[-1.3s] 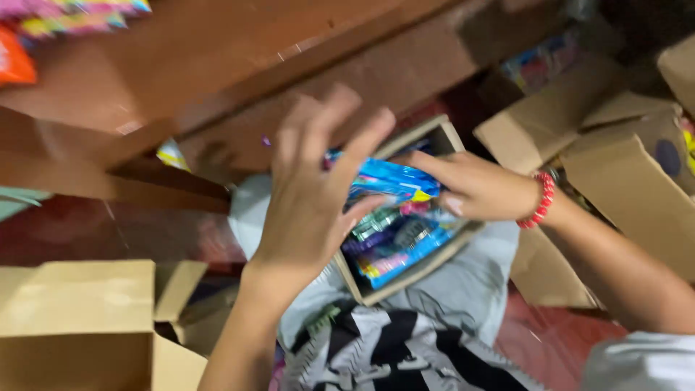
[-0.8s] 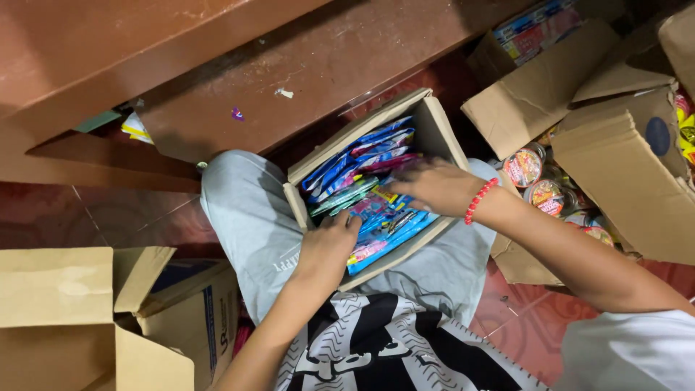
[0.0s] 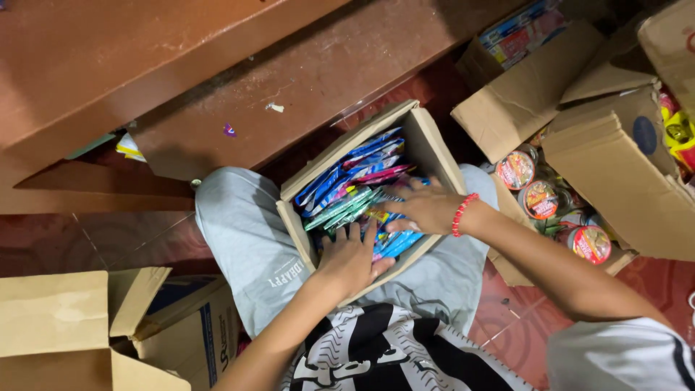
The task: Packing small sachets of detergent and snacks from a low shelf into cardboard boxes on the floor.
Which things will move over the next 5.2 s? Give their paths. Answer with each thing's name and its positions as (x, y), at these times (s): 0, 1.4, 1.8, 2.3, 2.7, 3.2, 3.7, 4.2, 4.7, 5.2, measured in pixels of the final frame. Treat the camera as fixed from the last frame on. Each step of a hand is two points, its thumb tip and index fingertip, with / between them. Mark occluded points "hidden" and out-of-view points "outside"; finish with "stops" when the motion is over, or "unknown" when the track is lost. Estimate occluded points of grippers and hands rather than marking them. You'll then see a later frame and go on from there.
blue sachet bundle: (389, 225) hidden hidden hidden hidden (363, 255) (363, 255) (363, 255) hidden hidden
red and gold sachet pack: hidden outside outside outside outside (315, 172) (388, 242) (444, 186) (461, 190) (434, 189)
left hand: (391, 263)/(371, 219) outside outside outside (64, 9)/outside (317, 148)/(310, 67) (357, 236)/(364, 230) (372, 193)/(365, 175) (431, 212)/(435, 174) (413, 222)/(405, 184)
right hand: (391, 232)/(382, 211) outside outside outside (210, 83)/outside (393, 212)/(331, 110) (416, 244)/(411, 216) (469, 195)/(479, 152) (465, 197)/(478, 163) (434, 201)/(442, 167)

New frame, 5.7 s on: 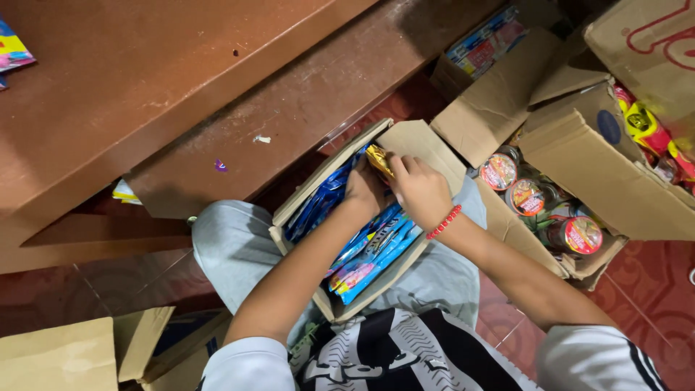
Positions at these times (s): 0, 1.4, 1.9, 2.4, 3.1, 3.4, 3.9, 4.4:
red and gold sachet pack: (379, 162) (369, 142) (371, 142) hidden hidden hidden (369, 181) (369, 181)
green Sunsilk sachet pack: outside outside outside outside outside outside outside (289, 176)
left hand: (391, 193)/(387, 162) (389, 175)/(387, 158) (386, 183)/(381, 164) (371, 170)/(369, 170) outside outside outside (248, 178)/(205, 143)
right hand: (391, 179)/(393, 161) (383, 149)/(384, 144) (386, 153)/(387, 148) (383, 146)/(371, 126) outside outside (42, 54)/outside (348, 228)/(335, 154)

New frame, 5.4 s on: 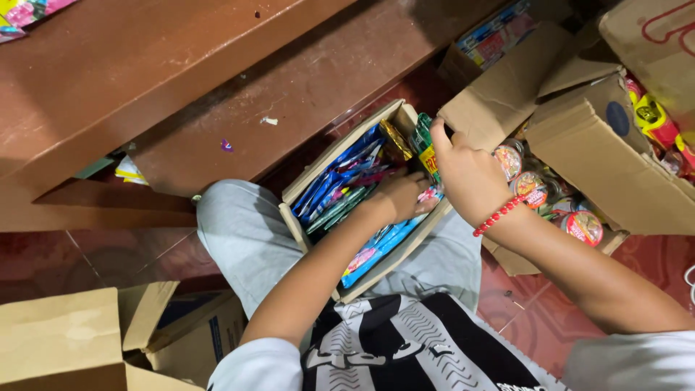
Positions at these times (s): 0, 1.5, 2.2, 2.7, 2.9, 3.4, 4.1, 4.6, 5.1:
green Sunsilk sachet pack: (428, 149) (420, 152) (408, 154) hidden hidden hidden (381, 136) stops
blue Downy sachet strip: outside outside outside outside outside outside outside outside (184, 33)
left hand: (437, 202)/(430, 181) (421, 208)/(422, 198) (417, 208)/(416, 187) (391, 244)/(381, 194) (382, 232)/(378, 193) outside (6, 77)/outside outside (199, 67)/(150, 27)
right hand: (449, 171)/(440, 120) (438, 183)/(436, 181) (420, 189)/(418, 185) (405, 146)/(404, 139) (401, 158)/(398, 149) (118, 82)/(95, 50) (150, 42)/(131, 26) (175, 2)/outside (268, 46)/(256, 31)

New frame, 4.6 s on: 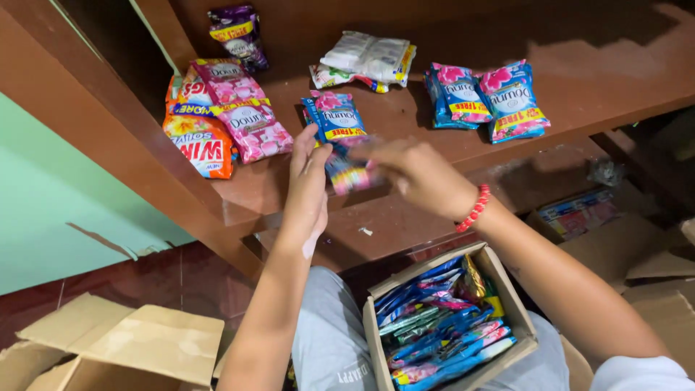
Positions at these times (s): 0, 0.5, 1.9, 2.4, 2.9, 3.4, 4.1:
blue Downy sachet strip: (341, 139) (386, 196) (455, 320) (467, 330) (465, 332) (478, 359) hidden
pink Downy sachet strip: (241, 109) (241, 109) (241, 109) (241, 109) (241, 109) (241, 109) (287, 110)
left hand: (326, 146)/(318, 123) (379, 215)/(355, 181) (424, 343)/(426, 333) (451, 348)/(446, 317) (450, 354)/(443, 326) (448, 386)/(446, 338) (300, 145)/(269, 111)
right hand: (383, 172)/(353, 153) (442, 215)/(432, 200) (496, 318)/(460, 300) (493, 326)/(460, 309) (489, 330)/(454, 311) (508, 354)/(469, 318) (316, 111)/(315, 98)

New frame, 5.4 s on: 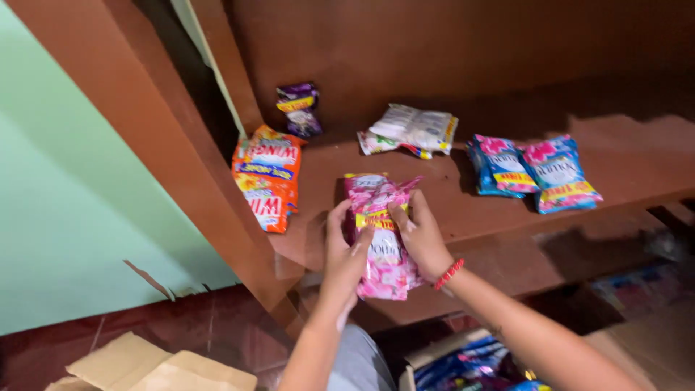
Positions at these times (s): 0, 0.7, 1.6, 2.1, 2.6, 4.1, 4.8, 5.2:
pink Downy sachet strip: (382, 234) (473, 328) (461, 370) (477, 357) (466, 368) (475, 387) (416, 346) (416, 346)
left hand: (372, 228)/(352, 202) (483, 331)/(431, 284) (407, 385)/(435, 350) (437, 353)/(439, 343) (431, 382)/(443, 362) outside/(458, 375) (318, 199)/(323, 191) (332, 206)/(334, 189)
right hand: (392, 207)/(394, 203) (479, 311)/(473, 280) (491, 387)/(455, 342) (517, 352)/(481, 332) (479, 372)/(454, 342) outside/(459, 362) (350, 191)/(339, 185) (321, 140)/(306, 105)

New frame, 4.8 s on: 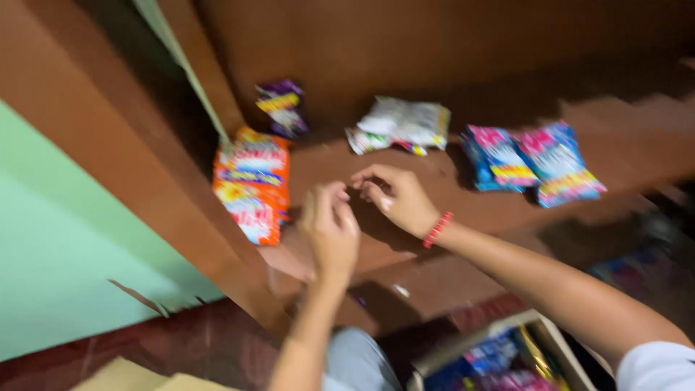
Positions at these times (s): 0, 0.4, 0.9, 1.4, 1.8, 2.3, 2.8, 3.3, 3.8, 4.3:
purple Downy sachet bundle: (281, 109) (308, 110) (320, 128) (369, 229) (404, 297) (432, 321) (439, 334) (429, 333) stops
blue Downy sachet bundle: (559, 164) (559, 164) (559, 164) (559, 164) (485, 159) (537, 230) (472, 312) (460, 323) (460, 328) (453, 322)
left hand: (336, 196)/(341, 188) (351, 203)/(352, 185) (327, 196)/(312, 172) (363, 235)/(332, 191) (417, 301)/(414, 279) (439, 341)/(421, 295) (424, 347)/(424, 320) (416, 349)/(415, 341) (411, 350)/(408, 343) (411, 358)/(409, 346)
right hand: (367, 186)/(355, 180) (331, 135)/(313, 100) (333, 140)/(333, 125) (388, 241)/(393, 214) (485, 146)/(515, 130) (527, 245)/(570, 195) (504, 325)/(478, 290) (499, 336)/(469, 311) (489, 335)/(457, 324) (476, 332)/(449, 296)

